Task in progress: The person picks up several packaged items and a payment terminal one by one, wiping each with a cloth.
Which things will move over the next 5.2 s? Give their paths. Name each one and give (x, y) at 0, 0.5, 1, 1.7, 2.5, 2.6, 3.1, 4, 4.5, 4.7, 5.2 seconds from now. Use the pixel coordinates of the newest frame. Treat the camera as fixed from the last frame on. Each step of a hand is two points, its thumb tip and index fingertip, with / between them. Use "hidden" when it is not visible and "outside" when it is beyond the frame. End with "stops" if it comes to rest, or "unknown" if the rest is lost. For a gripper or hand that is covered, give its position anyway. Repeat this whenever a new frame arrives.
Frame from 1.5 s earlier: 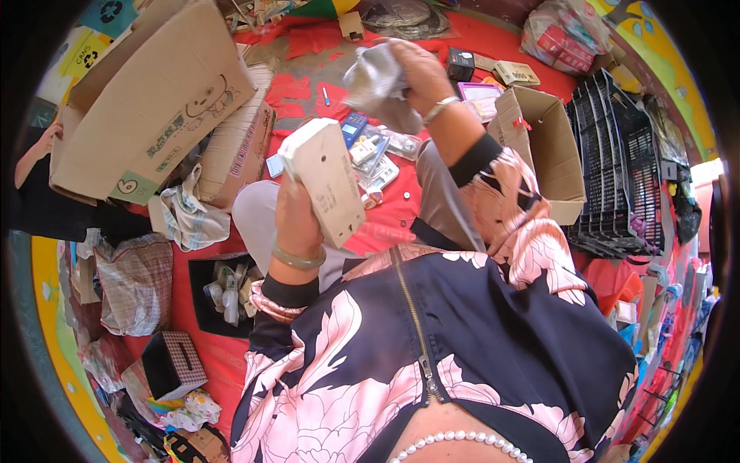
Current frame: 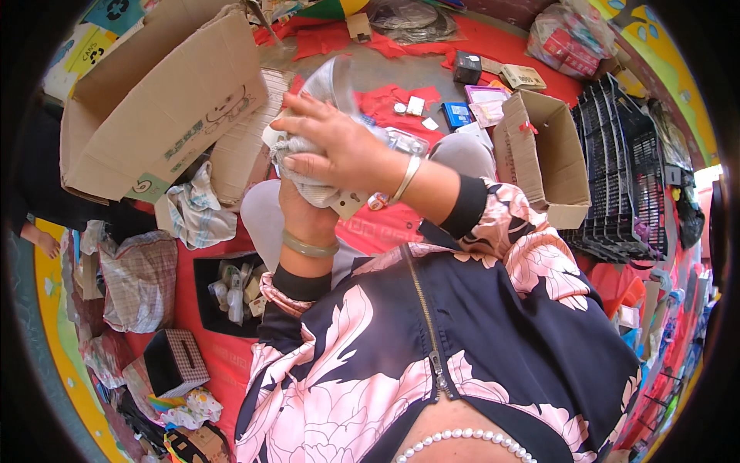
grey wiping cloth: (314, 122) (343, 214) (375, 209) (396, 211) (400, 209) (400, 209) (392, 207) (294, 3) (328, 5) outside (492, 53)
white rectangular power bank: (324, 179) (286, 158) (319, 158) (224, 280) (258, 276) (259, 287) hidden hidden hidden hidden hidden
large empty cardboard box with green print: (162, 104) (162, 104) (162, 104) (162, 104) (162, 104) (162, 104) (162, 104) (163, 89) (181, 73) (233, 23) (373, 17)
left hand: (278, 152)/(310, 125) (246, 154)/(275, 130) (329, 154)/(346, 141) (222, 283)/(225, 272) (259, 267)/(267, 270) (259, 264)/(269, 267) (183, 159)/(192, 161) (157, 184)/(181, 172) (169, 141)/(187, 125) (202, 80)/(216, 70) (224, 138)/(223, 143)
right hand: (298, 160)/(282, 119) (334, 193)/(324, 157) (364, 172)/(352, 161) (389, 173)/(380, 172) (395, 173)/(389, 173) (397, 172)/(391, 172) (386, 175)/(380, 173) outside outside outside (490, 16)/(492, 20)

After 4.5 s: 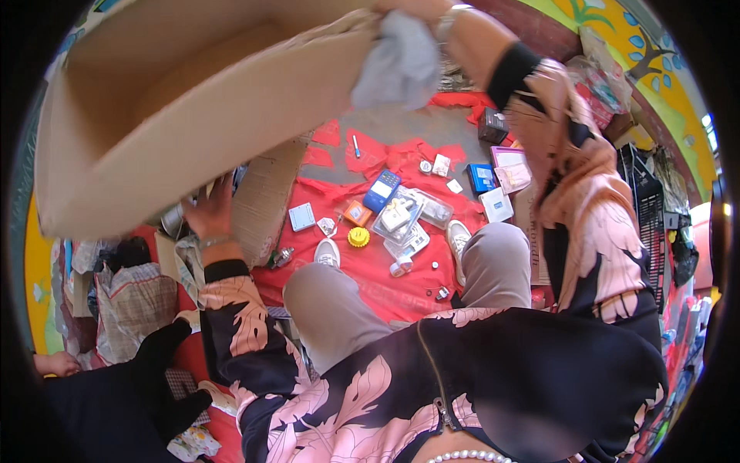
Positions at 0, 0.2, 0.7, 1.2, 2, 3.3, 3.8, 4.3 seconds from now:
grey wiping cloth: (399, 64) (511, 72) (537, 132) (473, 113) (506, 171) (437, 212) (449, 269) (435, 261)
large empty cardboard box with green print: (202, 110) (268, 65) (421, 72) (382, 103) (393, 108) stops
small colorful printed box: (441, 166) (441, 166) (441, 166) (441, 166) (441, 166) (437, 183) (376, 211) (341, 229)
small round clear plastic case: (425, 167) (425, 167) (425, 167) (425, 167) (425, 167) (457, 170) (453, 206) (441, 218)
left hand: (181, 189)/(203, 170) (228, 125)/(245, 114) (242, 184)/(239, 188) (220, 270)/(218, 262) (417, 271)/(425, 251) (404, 244)/(400, 221) (359, 214)/(363, 192) (318, 225)/(323, 211)
right hand: (371, 13)/(369, 21) (515, 8)/(497, 11) (542, 91)/(543, 96) (460, 72)/(463, 73) (485, 173)/(484, 169) (466, 180)/(443, 180) (468, 206)/(425, 204) (431, 233)/(438, 196)

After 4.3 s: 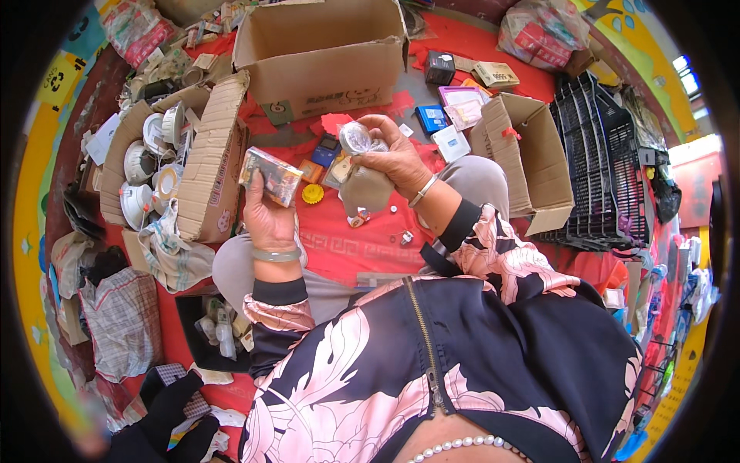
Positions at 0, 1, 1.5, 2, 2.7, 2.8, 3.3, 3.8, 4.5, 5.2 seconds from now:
grey wiping cloth: (367, 189) (384, 193) (379, 191) (379, 186) (364, 198) (367, 208) (392, 190) (396, 194) (389, 204) (389, 203)
small colorful printed box: (271, 176) (328, 195) (337, 190) (296, 156) (321, 166) (316, 172) (309, 172) (303, 163) (311, 168) (346, 152)
small round clear plastic case: (356, 138) (336, 169) (345, 161) (358, 138) (342, 149) (339, 158) (381, 135) (380, 144) (363, 162) (371, 160)
left hand: (248, 176)/(253, 164) (337, 211)/(336, 190) (345, 206)/(342, 184) (264, 161)/(288, 134) (300, 160)/(310, 143) (289, 162)/(315, 144) (320, 204)/(303, 142) (268, 170)/(302, 138) (274, 160)/(297, 165) (332, 170)/(322, 155)
right hand: (355, 159)/(358, 122) (362, 173)/(345, 146) (360, 166)/(350, 150) (372, 139)/(364, 136) (353, 152)/(347, 150) (351, 160)/(344, 158) (396, 139)/(385, 132) (395, 147)/(383, 139) (378, 166)/(370, 155) (384, 160)/(373, 151)

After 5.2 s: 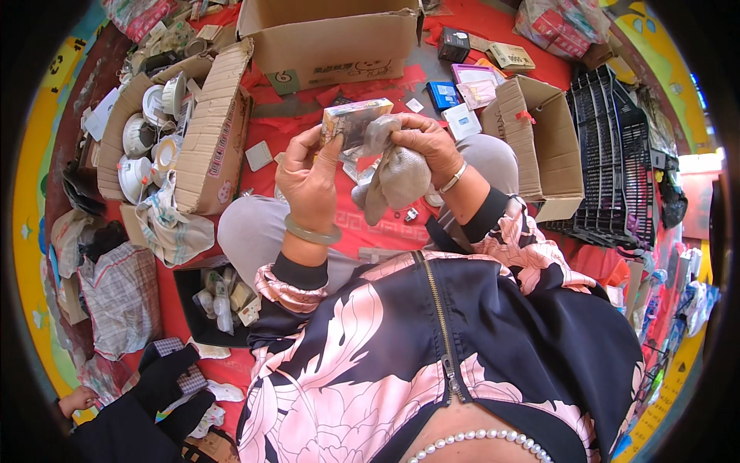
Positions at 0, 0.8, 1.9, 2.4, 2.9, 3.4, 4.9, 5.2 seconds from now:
grey wiping cloth: (398, 179) (384, 191) (317, 97) (374, 97) (319, 167) (363, 118) (373, 107) (340, 200)
small colorful printed box: (354, 123) (303, 137) hidden (318, 141) (315, 138) (312, 136) (305, 186) (263, 255)
small round clear plastic case: (380, 133) (360, 138) hidden hidden hidden hidden hidden hidden
left hand: (338, 141)/(328, 126) (256, 142)/(303, 116) (274, 137)/(313, 107) (274, 130)/(324, 111) (299, 134)/(323, 116) (295, 127)/(327, 123) (308, 195)/(299, 143) (359, 225)/(318, 187)
right hand: (395, 133)/(383, 124) (375, 137)/(364, 134) (309, 184)/(290, 154) (385, 54)/(374, 58) (314, 145)/(303, 125) (388, 65)/(370, 65) (450, 44)/(389, 49) (310, 149)/(300, 154)

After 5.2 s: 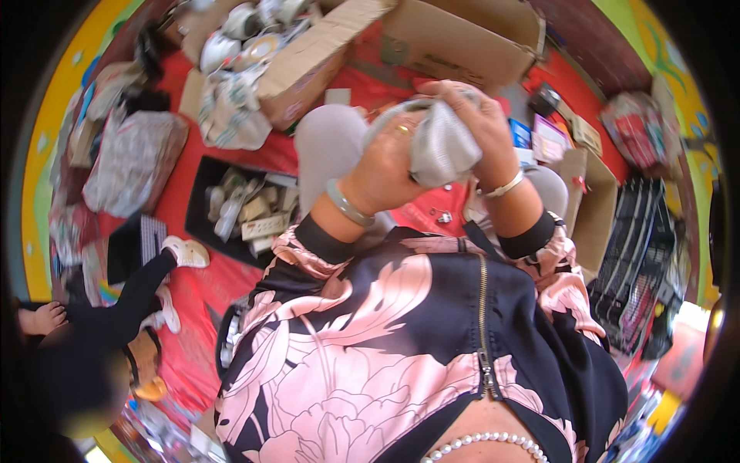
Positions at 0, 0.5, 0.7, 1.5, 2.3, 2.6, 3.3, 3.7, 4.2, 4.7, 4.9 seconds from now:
grey wiping cloth: (439, 141) (506, 139) (524, 133) (538, 144) (549, 136) (534, 73) (536, 83) (486, 123) (540, 114) (506, 117) (506, 113)
small colorful printed box: (318, 169) (260, 207) hidden hidden hidden hidden hidden hidden hidden hidden hidden
blister pack with white charger: (431, 128) (431, 128) (431, 128) (420, 140) (449, 99) (471, 87) (454, 110) (440, 128) (452, 103) (452, 109) (458, 113)
left hand: (444, 169)/(435, 117) (246, 197)/(251, 197) (223, 139)/(224, 136) (406, 139)/(392, 145) (418, 99)/(425, 93) (432, 83)/(444, 73) (399, 113)/(409, 94) (417, 140)/(436, 123) (361, 117)/(369, 92) (356, 113)/(365, 84) (368, 112)/(377, 85)
right hand: (442, 88)/(425, 90) (539, 109)/(528, 109) (565, 115)/(555, 110) (582, 135)/(569, 124) (591, 140)/(583, 131) (508, 98)/(521, 73) (546, 81)/(547, 69) (433, 127)/(454, 105) (533, 95)/(538, 86) (496, 65)/(489, 67) (500, 59)/(498, 67)

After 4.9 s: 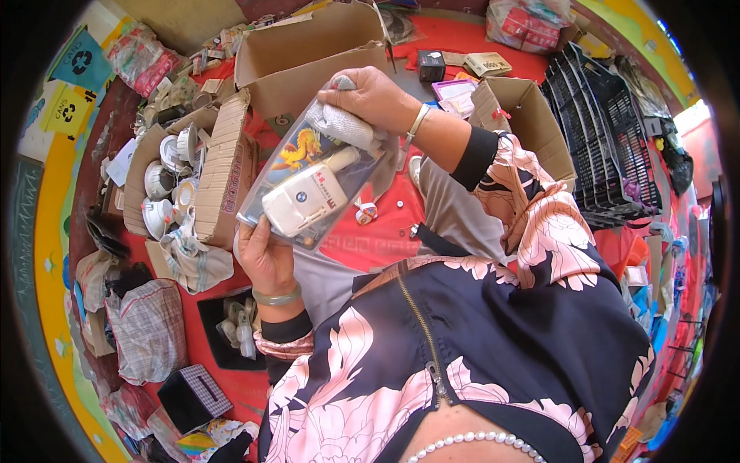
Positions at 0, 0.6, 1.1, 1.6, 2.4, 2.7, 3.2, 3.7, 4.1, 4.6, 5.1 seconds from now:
grey wiping cloth: (358, 133) (338, 145) (385, 91) (305, 136) (331, 113) (326, 118) (302, 134) (339, 175) (296, 166) (311, 133) (371, 157)
blister pack with white charger: (310, 176) (344, 185) (284, 173) (294, 181) (285, 174) (290, 173) (263, 166) (271, 169) (271, 154) (311, 159) (306, 158)
left hand: (259, 219)/(254, 193) (314, 172)/(319, 173) (240, 192)/(245, 185) (270, 195)/(267, 184) (270, 193)/(270, 183) (260, 200)/(259, 188) (226, 192)/(229, 185) (232, 188)/(234, 172) (251, 172)/(254, 154) (306, 166)/(304, 148) (268, 172)/(266, 158)
right hand: (320, 97)/(326, 103) (306, 134)/(315, 114) (362, 51)/(369, 53) (321, 145)/(298, 135) (335, 119)/(313, 108) (334, 110)/(312, 103) (322, 143)/(290, 128) (341, 196)/(327, 184) (304, 185)/(286, 143) (302, 134)/(304, 101) (344, 139)/(336, 140)

